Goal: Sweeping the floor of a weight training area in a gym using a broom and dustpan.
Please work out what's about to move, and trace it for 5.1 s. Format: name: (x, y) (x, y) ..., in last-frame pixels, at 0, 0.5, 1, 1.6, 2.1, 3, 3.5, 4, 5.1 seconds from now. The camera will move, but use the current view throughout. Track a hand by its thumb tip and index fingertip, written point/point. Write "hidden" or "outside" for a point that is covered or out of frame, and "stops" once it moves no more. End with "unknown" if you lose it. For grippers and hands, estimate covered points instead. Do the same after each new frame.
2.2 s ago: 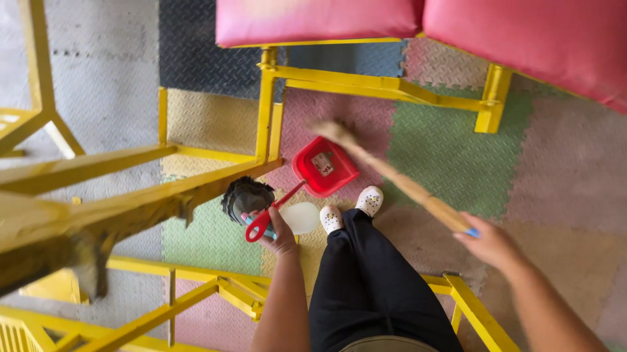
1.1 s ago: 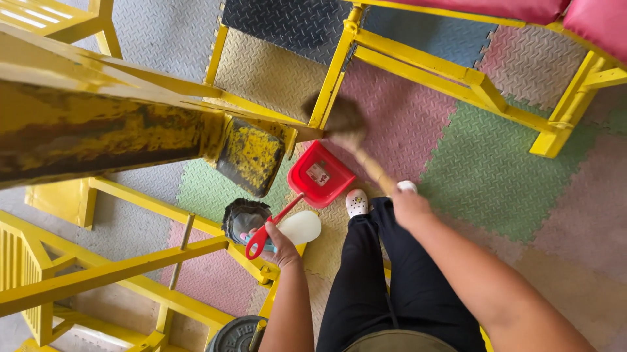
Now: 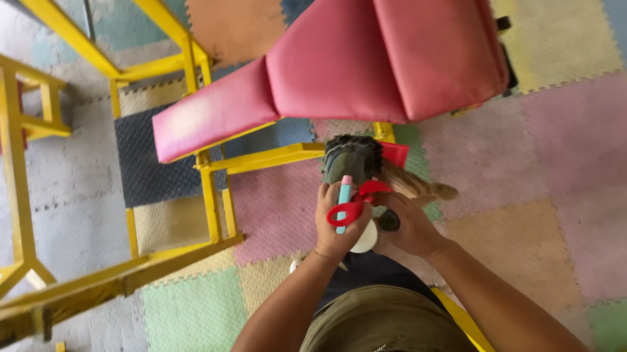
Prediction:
straw broom with blue-tipped handle: (402, 186) (467, 196) (468, 157) (470, 114) (478, 112) (470, 124) (477, 133) (544, 170) (363, 305)
red long-handled dustpan: (384, 166) (475, 148) (516, 82) (482, 103) (472, 103) (474, 113) (486, 122) (545, 122) (601, 263)
white spray bottle with teal nozzle: (359, 230) (451, 181) (492, 96) (420, 24) (382, 13) (369, 9) (369, 9) (369, 9) hidden
frayed dark grey cleaning rag: (351, 158) (479, 108) (554, 43) outside (433, 2) (433, 2) (433, 2) (433, 2) hidden
left hand: (366, 208)/(356, 192) (482, 162)/(471, 136) (535, 91)/(540, 62) (445, 6)/(450, 0) outside (369, 57)/(335, 32) (377, 77)/(346, 67) (556, 149)/(569, 144) (605, 242)/(611, 241)
right hand: (374, 231)/(373, 201) (452, 202)/(457, 183) (476, 133)/(482, 117) (495, 105)/(505, 90) (500, 110)/(509, 101) (498, 122)/(505, 116) (506, 137)/(516, 132) (529, 158)/(551, 151) (305, 322)/(300, 328)

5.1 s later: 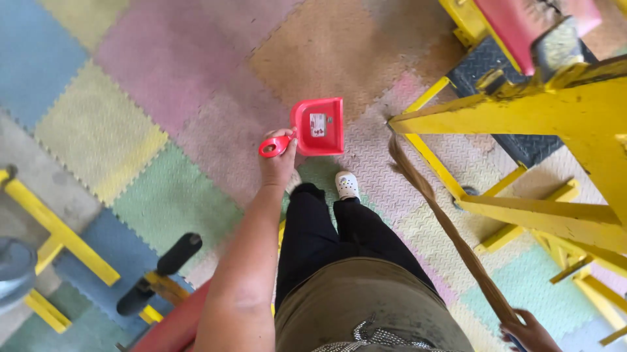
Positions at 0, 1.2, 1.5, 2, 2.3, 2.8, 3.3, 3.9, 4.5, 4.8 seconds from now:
straw broom with blue-tipped handle: (453, 235) (386, 206) (367, 188) (358, 90) (419, 50) (348, 25) (426, 43) (386, 33) outside outside
red long-handled dustpan: (315, 128) (340, 52) (344, 53) outside outside outside outside outside outside outside
left hand: (293, 137)/(289, 133) (297, 40)/(303, 42) (317, 54)/(318, 53) outside outside outside outside outside outside outside
right hand: (501, 320)/(507, 309) (364, 286)/(380, 287) (343, 215)/(345, 223) (329, 159)/(352, 159) (381, 119)/(405, 120) (342, 79)/(355, 77) (399, 90)/(418, 90) (384, 102)/(410, 99) outside/(374, 8) outside

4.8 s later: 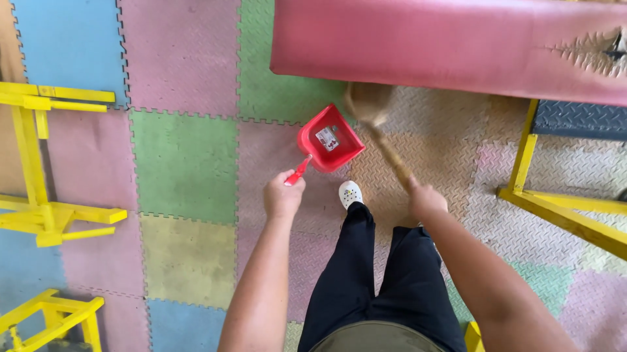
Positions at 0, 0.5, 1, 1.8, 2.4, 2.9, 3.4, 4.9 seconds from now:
straw broom with blue-tipped handle: (380, 141) (464, 163) (358, 172) (449, 160) (412, 154) (466, 159) (226, 127) outside
red long-handled dustpan: (328, 141) (316, 144) (311, 147) (289, 162) (277, 157) (198, 125) (158, 115) (124, 14)
left hand: (301, 179)/(292, 172) (304, 175)/(298, 168) (303, 181)/(297, 174) (279, 203)/(271, 197) (248, 202)/(238, 197) (186, 160)/(179, 153) (139, 139)/(136, 132) (122, 50)/(120, 53)
right hand: (416, 200)/(414, 177) (503, 246)/(517, 220) (394, 225)/(402, 204) (460, 195)/(466, 187) (525, 191)/(520, 174) (484, 180)/(493, 189) (259, 159)/(273, 150) outside

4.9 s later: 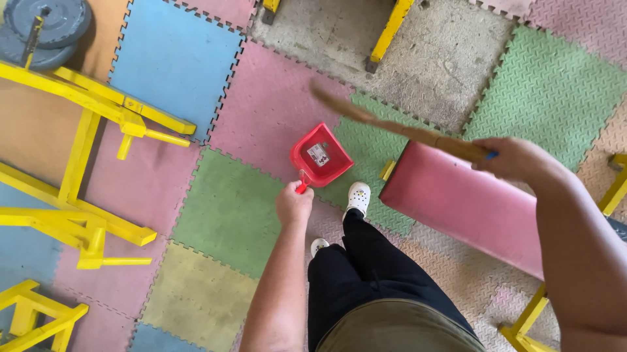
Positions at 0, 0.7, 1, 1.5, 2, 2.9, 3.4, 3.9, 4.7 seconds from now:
straw broom with blue-tipped handle: (397, 128) (350, 166) (375, 102) (305, 161) (309, 130) (253, 118) outside (235, 120) (235, 126)
red long-handled dustpan: (319, 156) (293, 160) (258, 165) (223, 179) (208, 176) (187, 128) (184, 128) (183, 146) (208, 226)
left hand: (309, 188)/(299, 182) (281, 213)/(273, 208) (240, 237)/(233, 232) (216, 224)/(210, 221) (198, 225)/(196, 223) (196, 152)/(194, 157) (199, 147)/(195, 151) (201, 168)/(198, 171) (233, 263)/(233, 264)
right hand: (469, 171)/(464, 152) (418, 179)/(412, 158) (474, 120)/(475, 99) (337, 186)/(341, 175) (379, 130)/(384, 106) (299, 100)/(292, 84) outside (266, 78)/(260, 68) (272, 118)/(264, 108)

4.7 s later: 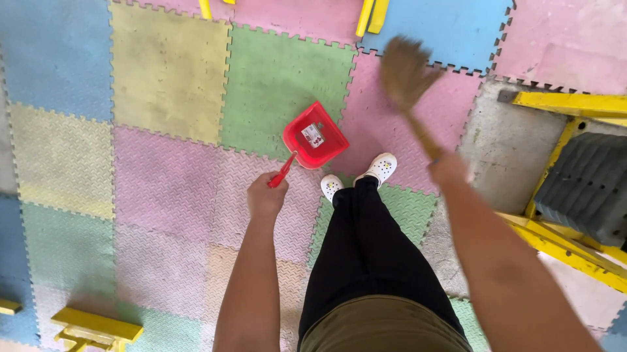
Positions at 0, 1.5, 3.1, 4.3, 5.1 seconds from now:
straw broom with blue-tipped handle: (413, 122) (318, 83) outside outside (226, 96)
red long-handled dustpan: (313, 137) (261, 81) (243, 183) (198, 171) (174, 138)
left hand: (285, 180)/(279, 175) (268, 122)/(261, 120) (267, 243)/(261, 241) (216, 219)/(214, 219) (199, 173)/(195, 176)
right hand: (432, 167)/(437, 152) (389, 74)/(384, 59) outside outside (257, 29)/(254, 19)

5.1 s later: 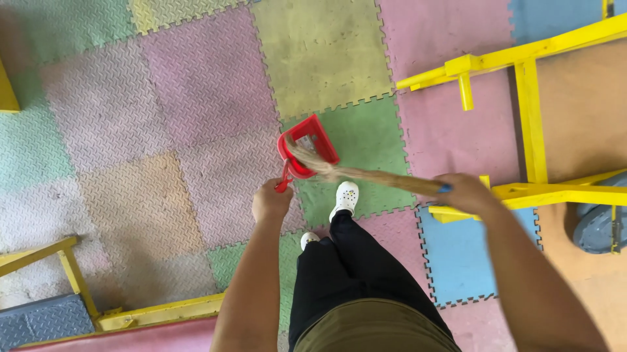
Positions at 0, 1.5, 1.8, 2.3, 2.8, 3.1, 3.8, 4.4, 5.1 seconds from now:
straw broom with blue-tipped handle: (362, 175) (411, 146) (375, 122) (284, 179) (425, 19) (413, 37) (405, 21) (392, 2) outside
red long-handled dustpan: (307, 149) (276, 162) (245, 159) (237, 160) (246, 85) (253, 55) outside outside outside
left hand: (289, 189)/(281, 180) (230, 201)/(224, 193) (205, 200)/(199, 194) (200, 188)/(196, 182) (207, 123)/(202, 117) (234, 89)/(228, 84) (189, 39)/(183, 39) outside outside
right hand: (434, 200)/(436, 184) (480, 190)/(492, 165) (393, 170)/(404, 162) (331, 203)/(340, 184) (466, 85)/(491, 72) (412, 89)/(433, 82) (491, 37)/(499, 20) (394, 40)/(406, 44) outside

